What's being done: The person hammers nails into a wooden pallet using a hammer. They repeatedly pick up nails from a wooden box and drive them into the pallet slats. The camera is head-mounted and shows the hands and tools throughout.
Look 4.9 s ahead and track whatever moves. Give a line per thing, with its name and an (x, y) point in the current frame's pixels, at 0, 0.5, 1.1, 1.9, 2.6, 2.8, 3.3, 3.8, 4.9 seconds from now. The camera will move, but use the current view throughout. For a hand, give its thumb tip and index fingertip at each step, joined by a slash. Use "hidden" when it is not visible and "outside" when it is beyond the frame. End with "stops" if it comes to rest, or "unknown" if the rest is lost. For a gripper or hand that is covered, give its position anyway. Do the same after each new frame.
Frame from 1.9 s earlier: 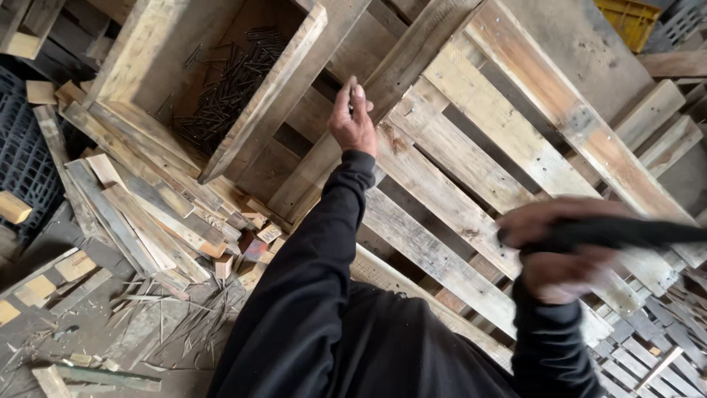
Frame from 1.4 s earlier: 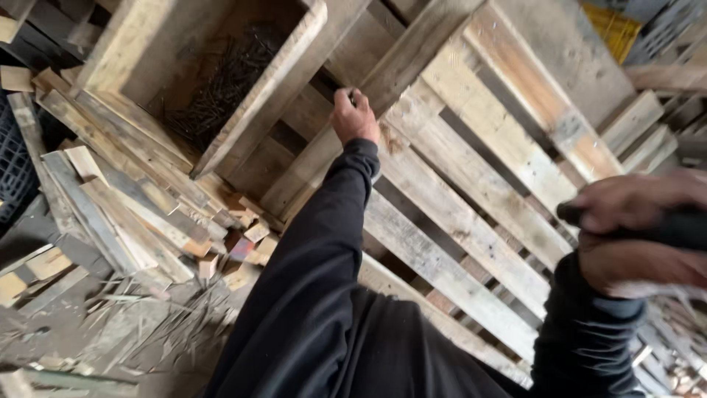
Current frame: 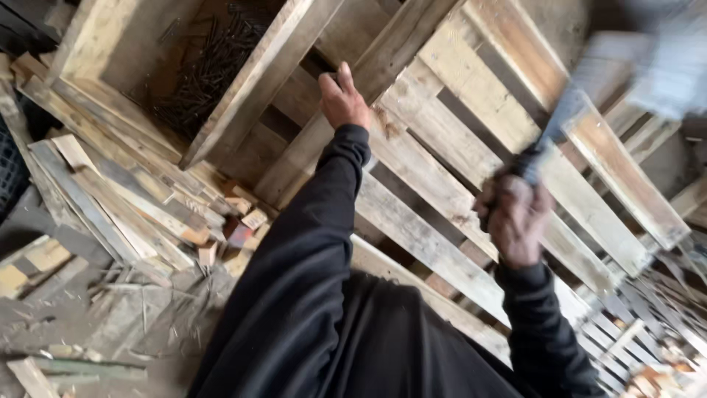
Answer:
claw hammer with black grip: (558, 124) (427, 159) (427, 197) (421, 184) (437, 172) (417, 161) (428, 175) (429, 189) (391, 202)
handful of nails: (340, 83) (338, 80) (350, 148) (343, 122) (355, 123) (353, 121) (347, 120) (337, 130) (292, 146)
left hand: (344, 53)/(337, 68) (348, 58)/(348, 66) (348, 125)/(349, 126) (357, 119)/(359, 116) (374, 115)/(375, 102) (376, 116)/(375, 105) (361, 115)/(362, 103) (360, 123)/(353, 118) (315, 145)/(310, 143)
right hand: (511, 188)/(494, 191) (433, 210)/(436, 218) (418, 232)/(415, 234) (423, 231)/(424, 240) (426, 225)/(422, 220) (421, 215)/(423, 223) (431, 225)/(432, 235) (433, 233)/(431, 239) (403, 250)/(409, 248)

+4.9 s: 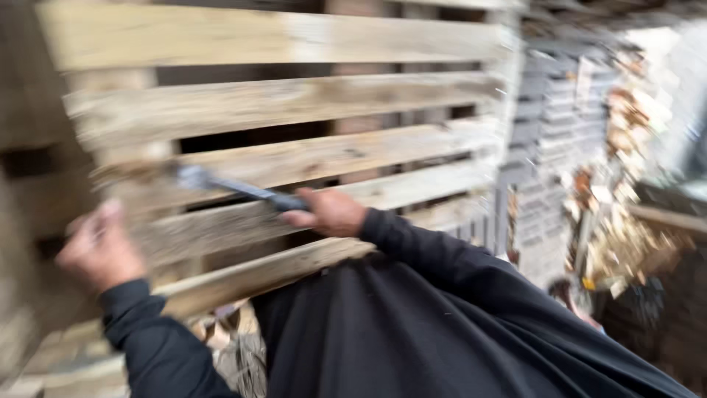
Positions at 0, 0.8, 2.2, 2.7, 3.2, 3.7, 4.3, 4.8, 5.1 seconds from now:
claw hammer with black grip: (237, 188) (206, 129) (192, 98) (202, 113) (214, 142) (240, 141) (218, 161) (240, 117) (237, 115)
handful of nails: (97, 230) (104, 179) (87, 187) (81, 188) (110, 225) (124, 203) (128, 175) (73, 201) (74, 189)
left hand: (118, 207)/(115, 208) (106, 153)/(110, 151) (76, 171)/(78, 176) (57, 174)/(89, 184) (80, 211)/(89, 196) (115, 183)/(121, 176) (133, 153)/(124, 148) (43, 188)/(50, 182) (41, 178)/(60, 174)
right hand: (286, 218)/(300, 205) (266, 180)/(270, 169) (242, 133)/(262, 138) (261, 147)/(279, 145) (267, 182)/(285, 177) (283, 179)/(302, 177) (255, 213)/(267, 198) (232, 217)/(240, 199) (238, 194)/(238, 172)

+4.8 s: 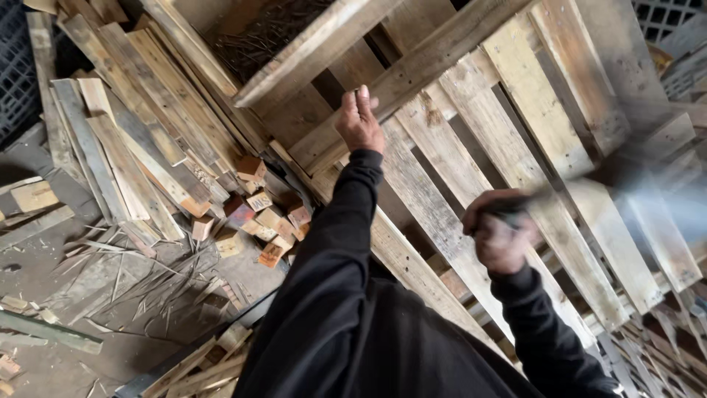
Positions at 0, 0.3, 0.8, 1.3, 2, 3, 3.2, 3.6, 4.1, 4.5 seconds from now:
claw hammer with black grip: (574, 186) (623, 190) (697, 212) (570, 167) (459, 189) (429, 176) (451, 189) (445, 206) (456, 197) (428, 181)
handful of nails: (358, 103) (363, 99) (360, 89) (347, 91) (368, 134) (366, 136) (337, 129) (344, 143) stops
left hand: (364, 84)/(364, 85) (369, 80)/(368, 86) (369, 76)/(361, 84) (355, 69)/(354, 81) (383, 122)/(384, 117) (385, 134)/(386, 126) (365, 128)/(364, 122) (363, 144)/(360, 145) (363, 141)/(358, 142) (363, 139)/(361, 138)
right hand: (481, 215)/(474, 210) (553, 215)/(529, 203) (691, 197)/(633, 186) (504, 218)/(491, 203) (451, 234)/(449, 236) (431, 228)/(432, 239) (443, 247)/(436, 248) (439, 251)/(429, 262) (446, 258)/(439, 244) (431, 220)/(440, 237)

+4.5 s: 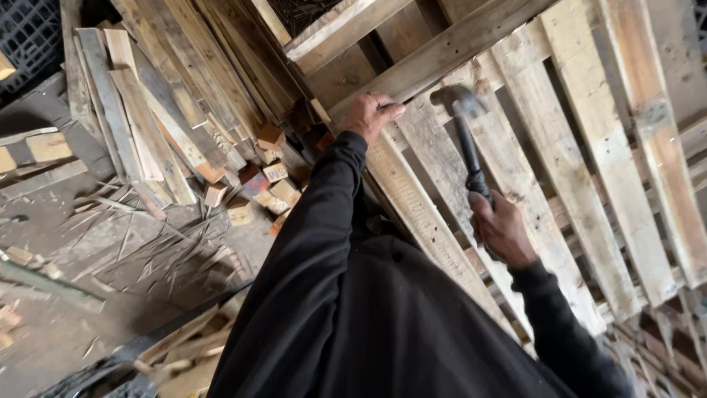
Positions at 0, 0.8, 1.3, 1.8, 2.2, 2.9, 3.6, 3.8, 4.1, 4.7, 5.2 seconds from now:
claw hammer with black grip: (468, 153) (627, 217) (475, 158) (449, 181) (471, 180) (528, 165) (588, 236) (480, 102) (597, 207) (450, 143) (451, 150)
handful of nails: (383, 107) (359, 94) (342, 131) (373, 167) (368, 130) (377, 123) (344, 99) (348, 94) (342, 101) (340, 97) (340, 139)
left hand: (404, 107)/(399, 108) (366, 75)/(370, 76) (330, 111)/(337, 114) (363, 150)/(372, 150) (381, 123)/(384, 121) (384, 104)/(383, 92) (347, 80)/(341, 74) (347, 82)/(342, 79) (342, 77)/(343, 83) (345, 76)/(343, 85) (353, 130)/(356, 126)
right hand: (468, 191)/(473, 209) (541, 208)/(527, 184) (468, 194)/(458, 189) (453, 218)/(451, 220) (460, 227)/(457, 225) (505, 228)/(493, 208) (497, 224)/(488, 210) (495, 183)/(487, 176) (511, 194)/(495, 190) (463, 197)/(465, 199) (452, 204)/(456, 209)

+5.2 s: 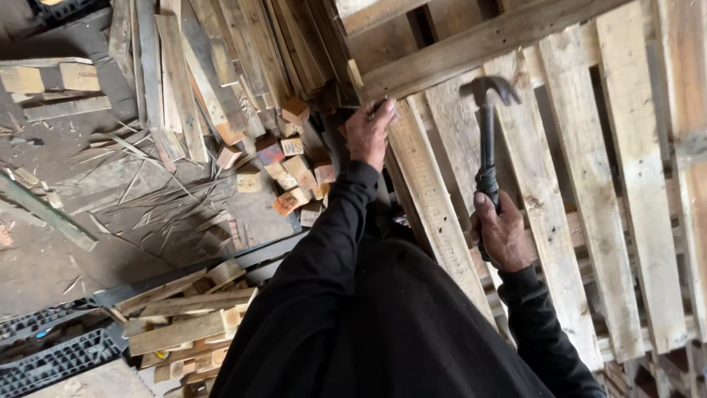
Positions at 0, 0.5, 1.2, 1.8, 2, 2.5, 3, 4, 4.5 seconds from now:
claw hammer with black grip: (487, 146) (465, 180) (607, 166) (445, 158) (475, 145) (583, 96) (496, 142) (468, 201) (481, 178)
handful of nails: (374, 111) (385, 114) (374, 158) (373, 158) (375, 156) (375, 156) (375, 152) (379, 133) (385, 129)
left hand: (390, 103)/(393, 101) (407, 107)/(406, 98) (368, 147)/(369, 154) (369, 144)/(377, 148) (372, 149)/(379, 150) (369, 145)/(375, 146) (365, 134)/(373, 128) (392, 132)/(385, 133) (405, 115)/(406, 112)
right hand: (477, 203)/(479, 210) (460, 233)/(459, 230) (500, 206)/(488, 193) (468, 195)/(464, 203) (689, 188)/(657, 169) (519, 186)/(514, 180) (487, 205)/(483, 208) (455, 249)/(454, 243) (462, 230)/(459, 223)

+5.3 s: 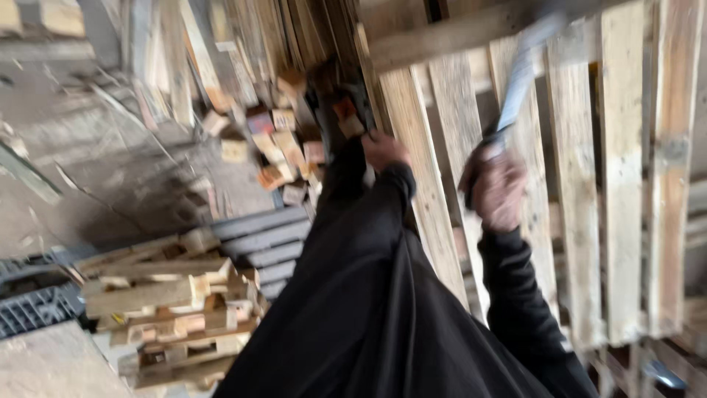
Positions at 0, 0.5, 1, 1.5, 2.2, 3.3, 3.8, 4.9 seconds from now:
claw hammer with black grip: (515, 94) (589, 73) (524, 78) (535, 83) (433, 154) (501, 167) (499, 167) (508, 152)
handful of nails: (371, 138) (373, 143) (375, 140) (375, 138) hidden outside outside outside
left hand: (369, 125)/(373, 128) (370, 121)/(379, 127) (373, 119)/(380, 127) (377, 120)/(379, 126) (379, 122)/(382, 127) outside outside outside
right hand: (494, 165)/(478, 174) (525, 146)/(540, 141) (503, 162)/(488, 162) (516, 154)/(501, 167) (443, 188)/(444, 200) (481, 197)/(499, 205) (480, 197)/(498, 204) (485, 187)/(501, 199)

